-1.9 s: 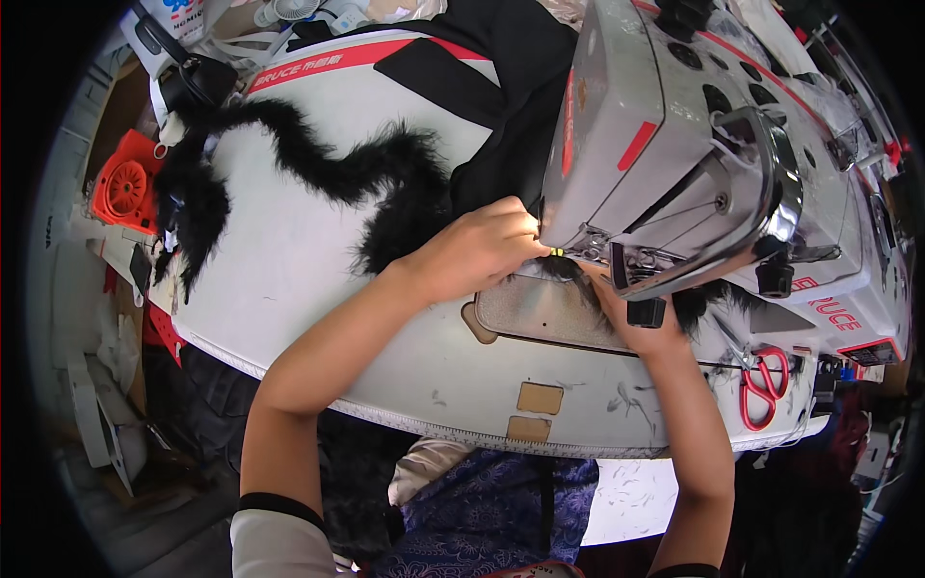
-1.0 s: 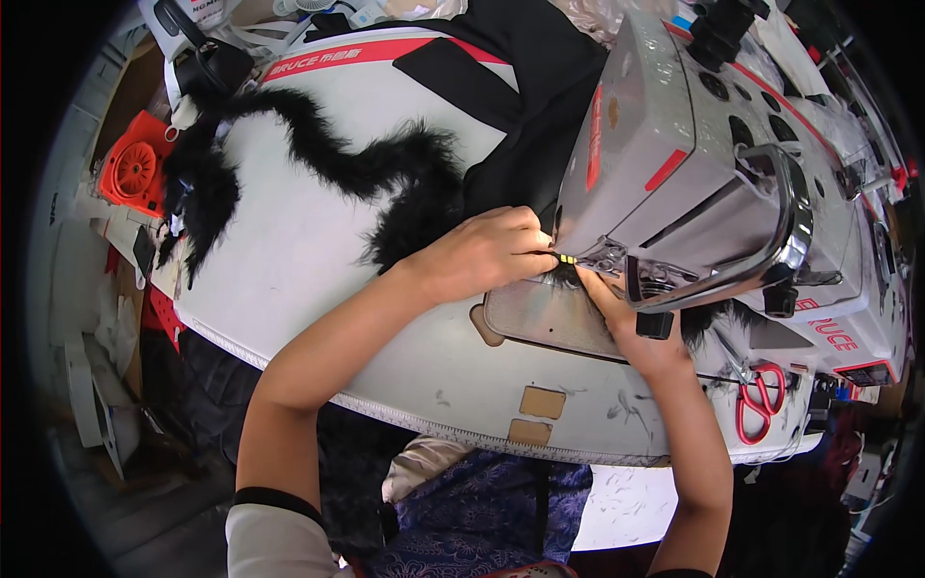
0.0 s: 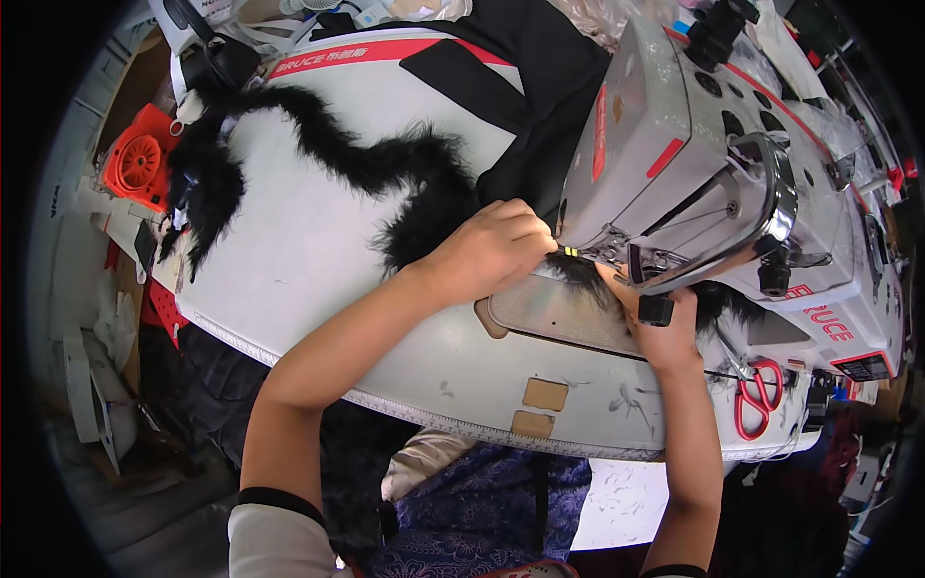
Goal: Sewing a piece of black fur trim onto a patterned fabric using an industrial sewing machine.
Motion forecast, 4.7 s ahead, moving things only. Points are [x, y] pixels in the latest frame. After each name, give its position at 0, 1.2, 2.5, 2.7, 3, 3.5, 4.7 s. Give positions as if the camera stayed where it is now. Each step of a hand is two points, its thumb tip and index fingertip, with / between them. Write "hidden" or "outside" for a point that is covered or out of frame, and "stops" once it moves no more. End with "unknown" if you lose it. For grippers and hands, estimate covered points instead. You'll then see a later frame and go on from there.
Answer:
black fur trim: [435, 165] [442, 170] [443, 167] [443, 167] [443, 169] [444, 168] [454, 170]
left hand: [536, 260]/[548, 249] [539, 251]/[549, 243] [536, 261]/[544, 252] [527, 261]/[549, 250] [529, 265]/[553, 252] [524, 282]/[552, 255] [547, 250]/[547, 238]
right hand: [633, 301]/[608, 273] [610, 289]/[594, 264] [614, 294]/[597, 264] [617, 295]/[591, 267] [620, 296]/[594, 267] [610, 298]/[589, 264] [619, 293]/[612, 268]

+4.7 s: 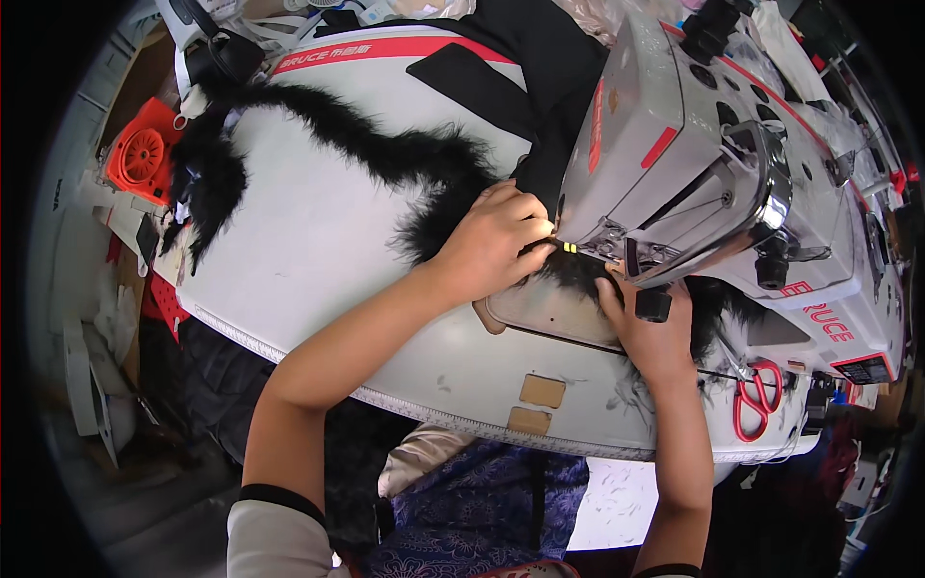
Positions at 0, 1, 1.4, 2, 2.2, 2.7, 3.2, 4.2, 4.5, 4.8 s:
left hand: [547, 247]/[547, 235] [515, 241]/[534, 239] [535, 266]/[552, 257] [536, 266]/[549, 256] [541, 255]/[546, 249] [531, 258]/[550, 248] [533, 261]/[551, 249] [514, 248]/[535, 227] [536, 271]/[546, 252] [524, 255]/[546, 245]
right hand: [619, 292]/[612, 266] [622, 295]/[588, 260] [624, 305]/[623, 292] [606, 296]/[616, 286] [601, 284]/[596, 261] [608, 282]/[594, 258] [612, 286]/[586, 260] [617, 293]/[612, 270] [604, 293]/[599, 268] [609, 287]/[608, 275]

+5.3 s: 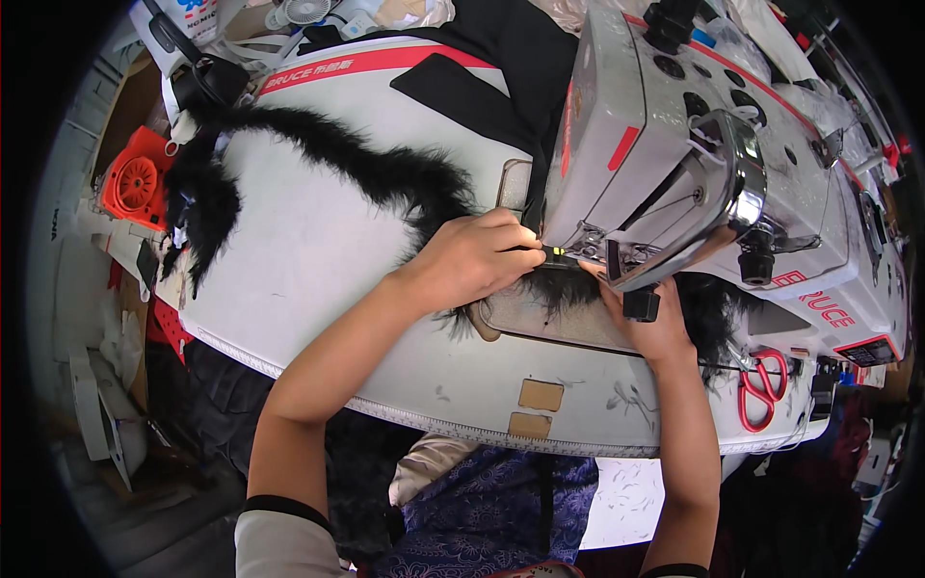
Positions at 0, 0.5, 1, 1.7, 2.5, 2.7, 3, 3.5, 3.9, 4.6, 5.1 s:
black fur trim: [438, 185] [441, 185] [442, 184] [442, 184] [443, 183] [444, 184] [430, 195] [426, 195] [424, 194] [408, 179] [410, 210]
black fabric garment: [526, 90] [527, 87] [527, 86] [527, 84] [528, 84] [528, 82] [526, 85] [525, 87] [524, 87] [515, 72] [515, 72]
red-handled scissors: [753, 371] [753, 371] [753, 371] [753, 371] [753, 371] [753, 371] [753, 371] [753, 371] [753, 371] [753, 365] [755, 425]
left hand: [517, 272]/[534, 260] [527, 266]/[535, 255] [534, 254]/[532, 244] [518, 256]/[539, 253] [520, 257]/[542, 248] [521, 253]/[543, 245] [527, 276]/[527, 254] [512, 284]/[532, 268] [502, 262]/[513, 248] [451, 280]/[458, 224] [486, 261]/[479, 253]
right hand: [606, 289]/[610, 282] [616, 291]/[625, 287] [615, 291]/[624, 281] [618, 287]/[582, 263] [609, 284]/[578, 260] [609, 283]/[579, 260] [604, 290]/[577, 268] [599, 295]/[577, 272] [608, 296]/[588, 273] [755, 395]/[762, 361] [746, 452]/[769, 418]

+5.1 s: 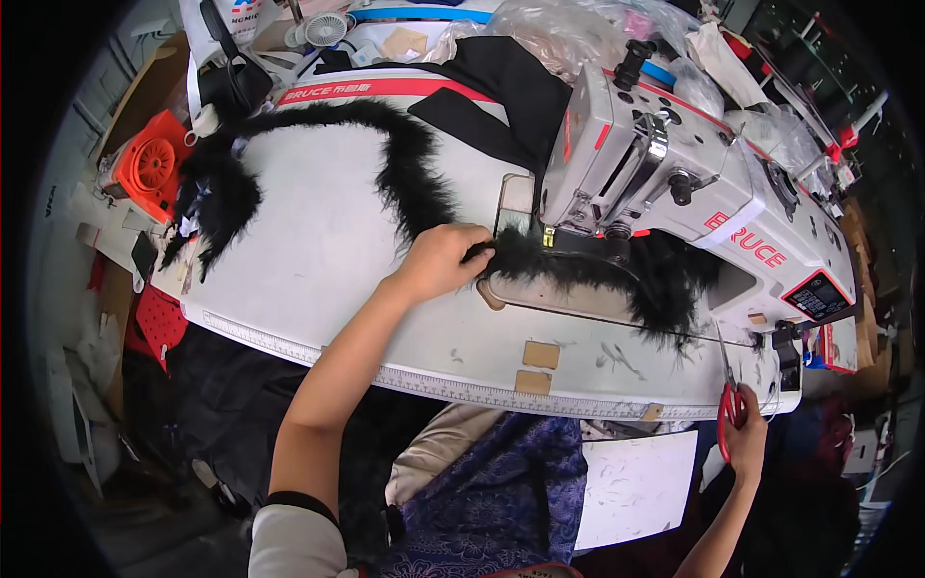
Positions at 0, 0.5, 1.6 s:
black fur trim: [426, 210] [426, 212] [350, 181]
red-handled scissors: [730, 396] [562, 345] [618, 372]
left hand: [488, 254]/[482, 249] [491, 259]/[487, 248] [433, 219]/[444, 197]
right hand: [726, 421]/[742, 388] [589, 326]/[544, 365] [607, 410]/[621, 363]

